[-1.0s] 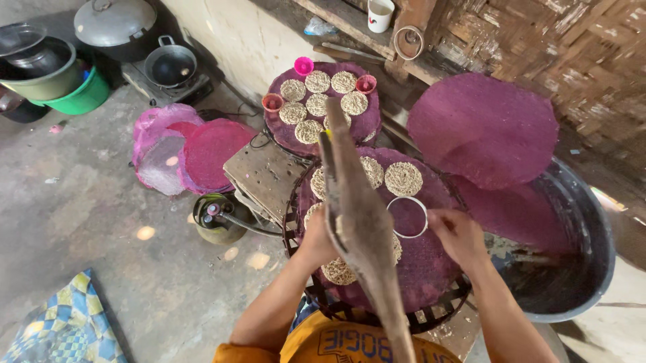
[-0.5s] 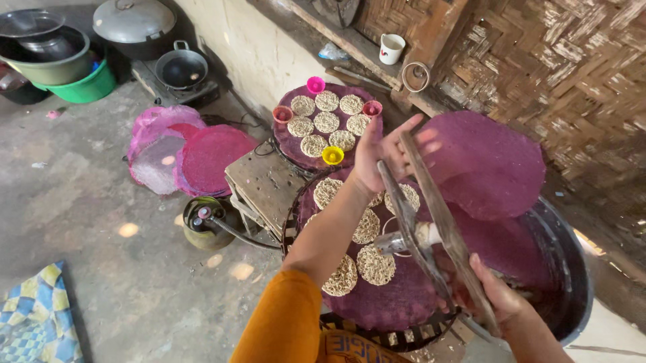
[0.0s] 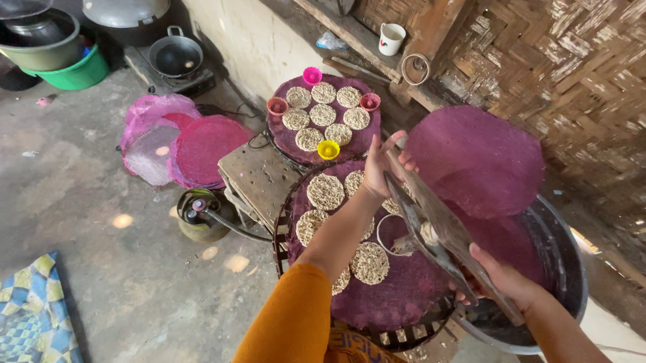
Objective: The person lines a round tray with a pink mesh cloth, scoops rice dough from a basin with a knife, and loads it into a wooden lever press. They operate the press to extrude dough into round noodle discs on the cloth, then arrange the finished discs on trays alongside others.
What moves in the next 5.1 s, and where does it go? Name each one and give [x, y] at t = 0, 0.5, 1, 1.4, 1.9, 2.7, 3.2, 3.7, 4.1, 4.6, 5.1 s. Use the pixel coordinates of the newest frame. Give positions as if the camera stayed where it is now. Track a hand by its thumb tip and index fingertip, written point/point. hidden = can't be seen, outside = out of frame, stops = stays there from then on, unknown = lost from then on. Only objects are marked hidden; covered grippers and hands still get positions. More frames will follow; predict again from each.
wooden lever dough press: [440, 228] [430, 209] [425, 232] [427, 224] [458, 213] [243, 248] [235, 257] [236, 267] [258, 264] [451, 288] [413, 278]
white ring mold: [397, 235] [397, 235] [397, 235] [397, 235] [397, 235] [394, 233] [401, 234] [395, 303] [393, 302] [393, 302] hidden
left hand: [374, 117]/[413, 117] [370, 95]/[405, 100] [369, 130]/[400, 139] [369, 120]/[398, 131] [418, 144]/[434, 147] [276, 234]/[278, 230] [272, 239]/[271, 239] [277, 249]/[273, 252] [294, 256]/[285, 257] [416, 286]/[422, 270] [418, 312]/[450, 267]
right hand: [470, 244]/[450, 272] [452, 228]/[443, 250] [451, 258]/[448, 282] [450, 249]/[453, 282] [474, 251]/[458, 266] [411, 225]/[418, 228] [421, 233]/[428, 235] [421, 300]/[426, 301] [432, 288]/[442, 289] [457, 309]/[478, 287] outside

